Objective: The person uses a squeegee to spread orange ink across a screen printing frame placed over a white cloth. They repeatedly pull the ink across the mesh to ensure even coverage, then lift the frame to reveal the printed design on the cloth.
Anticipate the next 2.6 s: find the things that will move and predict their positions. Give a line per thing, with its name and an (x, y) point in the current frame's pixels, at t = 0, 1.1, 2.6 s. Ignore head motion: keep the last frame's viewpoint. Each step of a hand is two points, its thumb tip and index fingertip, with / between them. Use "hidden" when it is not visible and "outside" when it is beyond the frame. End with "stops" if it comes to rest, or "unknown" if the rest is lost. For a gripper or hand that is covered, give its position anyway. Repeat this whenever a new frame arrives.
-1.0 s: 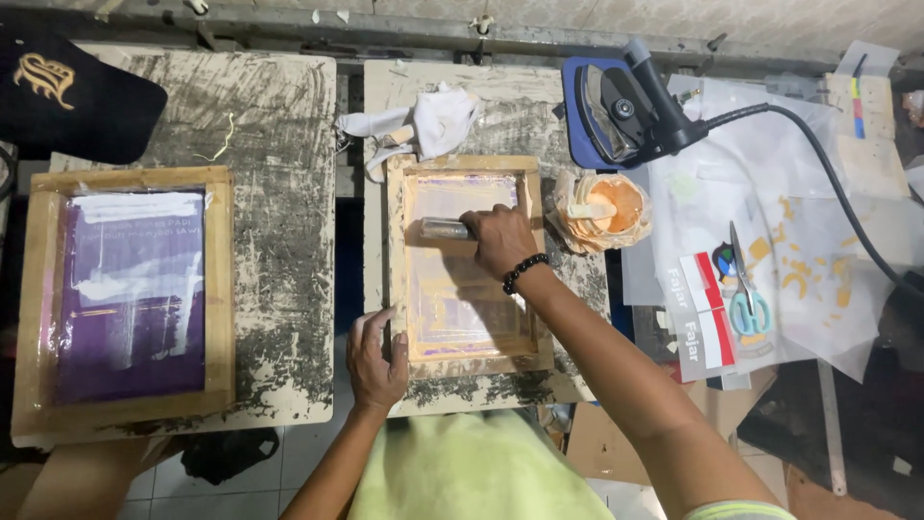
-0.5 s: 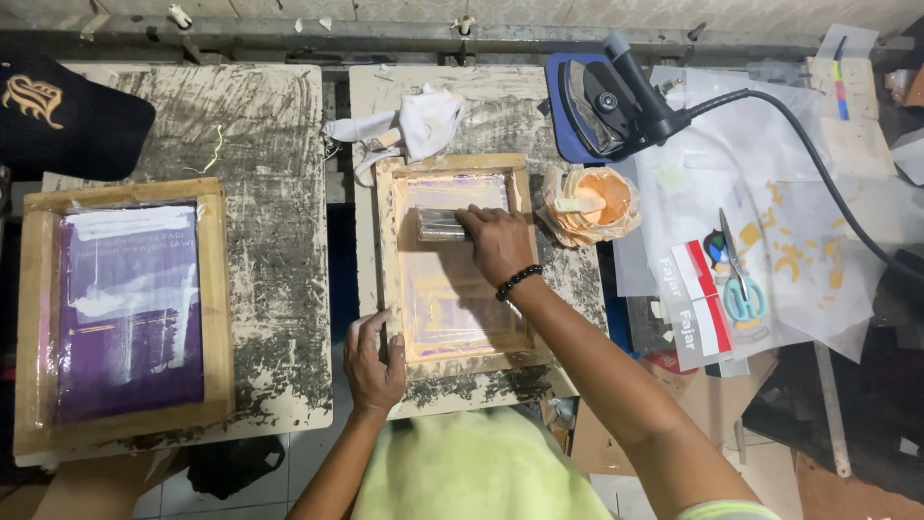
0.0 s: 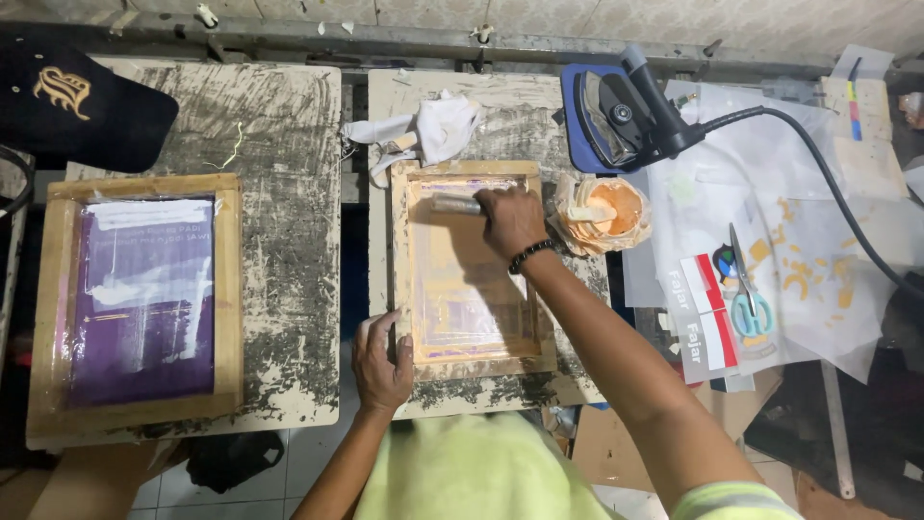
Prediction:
small metal-handled squeegee: (468, 204) (475, 204) (474, 266)
right hand: (491, 213)/(486, 213) (503, 222)/(497, 213) (492, 271)/(486, 267)

